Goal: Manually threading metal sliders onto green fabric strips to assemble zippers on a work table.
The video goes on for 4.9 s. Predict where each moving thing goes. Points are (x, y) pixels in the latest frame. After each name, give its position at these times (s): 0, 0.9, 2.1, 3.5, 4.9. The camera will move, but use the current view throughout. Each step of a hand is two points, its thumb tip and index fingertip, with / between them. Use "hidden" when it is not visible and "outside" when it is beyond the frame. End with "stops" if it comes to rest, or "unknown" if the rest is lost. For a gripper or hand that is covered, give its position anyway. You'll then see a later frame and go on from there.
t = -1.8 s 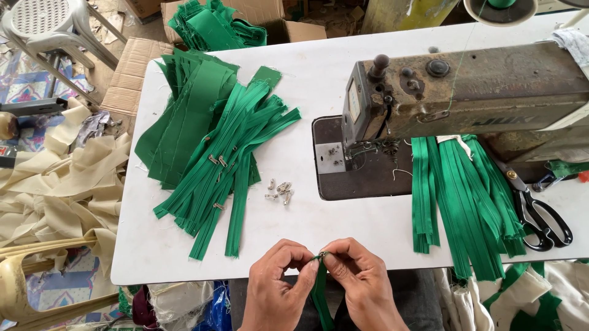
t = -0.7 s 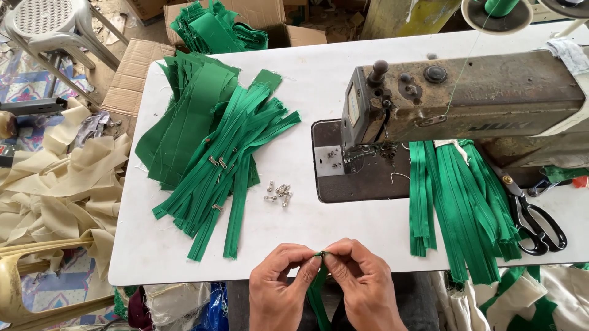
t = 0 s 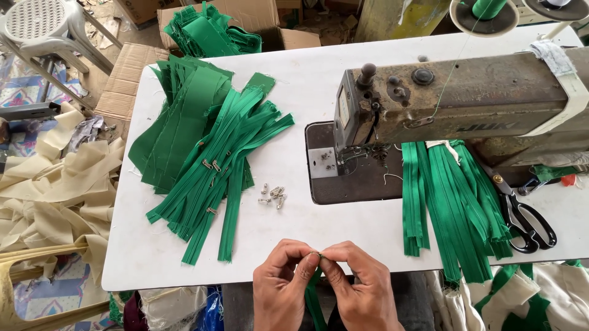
green zipper strip: (313, 296) (317, 307) (321, 268) (328, 277) (309, 280)
small metal zipper slider: (319, 255) hidden (324, 259) (332, 269) hidden
left hand: (316, 255)/(316, 258) (320, 265)/(320, 271) (321, 258)/(320, 256) (328, 268)/(328, 271) (329, 276)/(313, 258)
right hand: (321, 261)/(319, 262) (333, 263)/(329, 270) (322, 261)/(326, 266) (339, 265)/(338, 271) (334, 271)/(324, 263)

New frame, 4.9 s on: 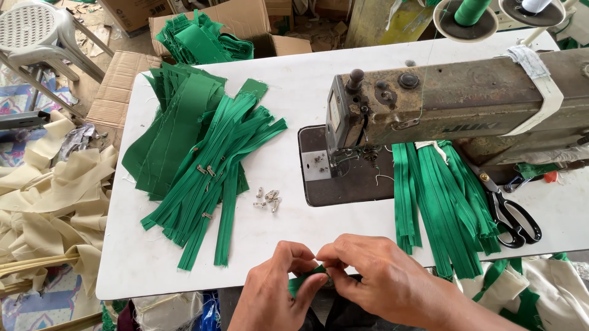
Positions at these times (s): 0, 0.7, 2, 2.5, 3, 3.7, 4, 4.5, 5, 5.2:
green zipper strip: (304, 280) (300, 277) (306, 279) (316, 291) (316, 271) (327, 278) (328, 280) (304, 259) (216, 161) (213, 167)
small metal zipper slider: hidden (325, 267) (331, 270) (339, 284) (331, 270) (325, 271) (299, 249) (261, 216) (227, 186) (212, 173)
left hand: (323, 276)/(308, 259) (320, 273)/(306, 253) (324, 281)/(311, 261) (332, 298)/(322, 281) (331, 278)/(320, 277) (324, 278)/(316, 285) (295, 281)/(290, 295) (248, 304)/(242, 308) (208, 178)/(197, 174) (213, 186)/(201, 176)
right hand: (328, 270)/(319, 262) (331, 268)/(319, 249) (329, 277)/(332, 270) (341, 282)/(343, 291) (334, 263)/(337, 272) (332, 273)/(327, 277) (363, 282)/(362, 286) (357, 227)/(358, 229) (389, 234)/(387, 229) (433, 227)/(433, 225)

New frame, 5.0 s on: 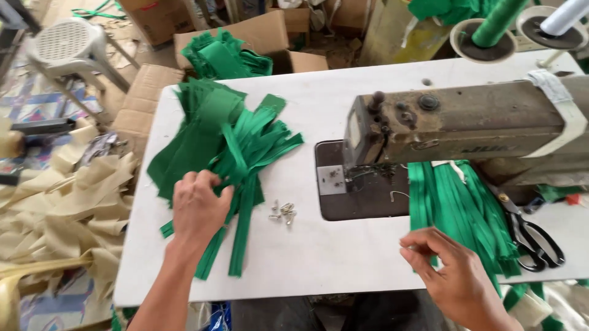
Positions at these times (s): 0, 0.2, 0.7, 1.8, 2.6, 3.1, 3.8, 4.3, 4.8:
green zipper strip: hidden hidden hidden (372, 282) (341, 315) (315, 305) (280, 271) (290, 274) (291, 275)
small metal zipper slider: (245, 197) (231, 185) stops
small metal zipper slider: hidden hidden hidden hidden hidden hidden (293, 235) (309, 260) (310, 263)
left hand: (227, 189)/(217, 184) (231, 196)/(220, 187) (357, 261)/(351, 252) (370, 310)/(368, 292) (340, 302)/(343, 311) (307, 293)/(313, 289) (278, 264)/(284, 269) (298, 267)/(297, 266) (302, 268)/(299, 267)
right hand: (406, 253)/(404, 247) (451, 247)/(451, 245) (420, 240)/(441, 251) (377, 268)/(376, 254) (334, 310)/(352, 320) (302, 295)/(308, 303) (298, 234)/(292, 234) (311, 255)/(308, 263) (313, 260)/(310, 265)

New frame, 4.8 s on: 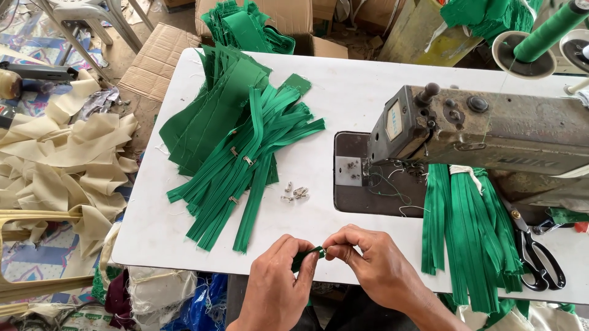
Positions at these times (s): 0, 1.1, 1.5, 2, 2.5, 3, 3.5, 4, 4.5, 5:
green zipper strip: (303, 259) (303, 259) (299, 259) (301, 260) (319, 269) (316, 273) stops
right hand: (329, 248)/(323, 252) (333, 253)/(329, 232) (329, 255)/(331, 242) (329, 249)/(329, 248) (334, 250)/(333, 253) (333, 253)/(330, 257) (334, 256)/(329, 257) (333, 256)/(329, 259) (331, 255)/(325, 256) (330, 256)/(324, 256)

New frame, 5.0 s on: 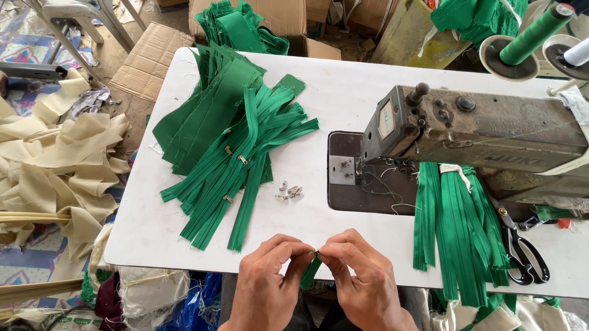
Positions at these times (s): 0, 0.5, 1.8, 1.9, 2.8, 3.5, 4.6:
green zipper strip: (310, 271) (317, 273) (321, 271) (322, 271) (331, 273) (327, 275) (334, 278)
small metal zipper slider: (317, 251) (325, 254) (327, 256) (328, 257) (337, 257) stops
left hand: (310, 254)/(311, 252) (320, 255)/(324, 255) (324, 253)/(326, 256) (323, 256)/(327, 257) (331, 259)/(335, 253) (332, 255)/(330, 262) (330, 256)/(334, 262)
right hand: (325, 253)/(320, 252) (328, 259)/(329, 249) (335, 260)/(328, 253) (336, 261)/(328, 257) (340, 264)/(339, 256) (334, 276)/(340, 247) (340, 267)/(339, 257)

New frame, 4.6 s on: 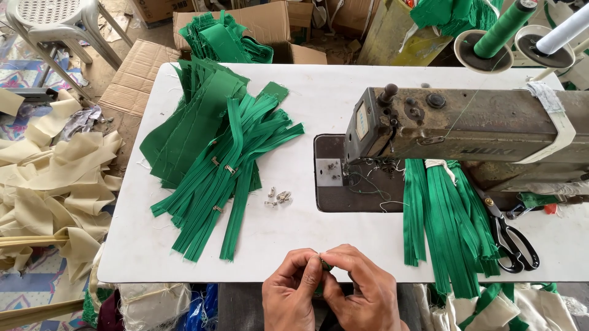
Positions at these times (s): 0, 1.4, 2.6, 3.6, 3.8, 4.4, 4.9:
green zipper strip: (321, 280) (334, 282) (337, 281) (326, 274) (333, 281) (316, 287) (319, 288)
small metal zipper slider: (325, 264) (336, 268) (340, 271) (341, 268) (342, 273) (342, 279) (341, 285)
left hand: (318, 259)/(323, 265) (331, 268)/(332, 273) (334, 270)/(335, 270) (341, 274)/(332, 255) (342, 277)/(335, 266) (331, 284)/(319, 246) (338, 290)/(322, 257)
right hand: (326, 269)/(323, 260) (338, 275)/(340, 266) (348, 276)/(343, 266) (348, 271)/(347, 272) (351, 270)/(347, 274) (341, 277)/(339, 275) (366, 263)/(357, 259)

